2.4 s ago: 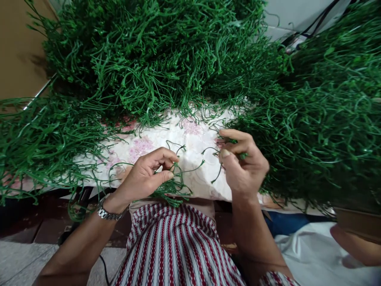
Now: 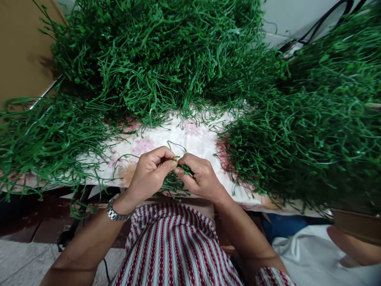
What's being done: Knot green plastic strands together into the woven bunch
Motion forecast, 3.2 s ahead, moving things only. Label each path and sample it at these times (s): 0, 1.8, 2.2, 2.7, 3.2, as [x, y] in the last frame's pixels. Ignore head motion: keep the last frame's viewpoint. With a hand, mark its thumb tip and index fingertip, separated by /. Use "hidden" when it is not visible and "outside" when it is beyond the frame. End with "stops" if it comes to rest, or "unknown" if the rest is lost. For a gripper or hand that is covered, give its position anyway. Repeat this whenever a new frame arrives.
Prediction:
small bundle of green plastic strands: [171, 184] [171, 184] [167, 171] [166, 170] [163, 170]
left hand: [176, 160]/[175, 163] [173, 145]/[171, 148] [162, 159]/[165, 145] [158, 167]/[159, 172] [163, 171]/[163, 170]

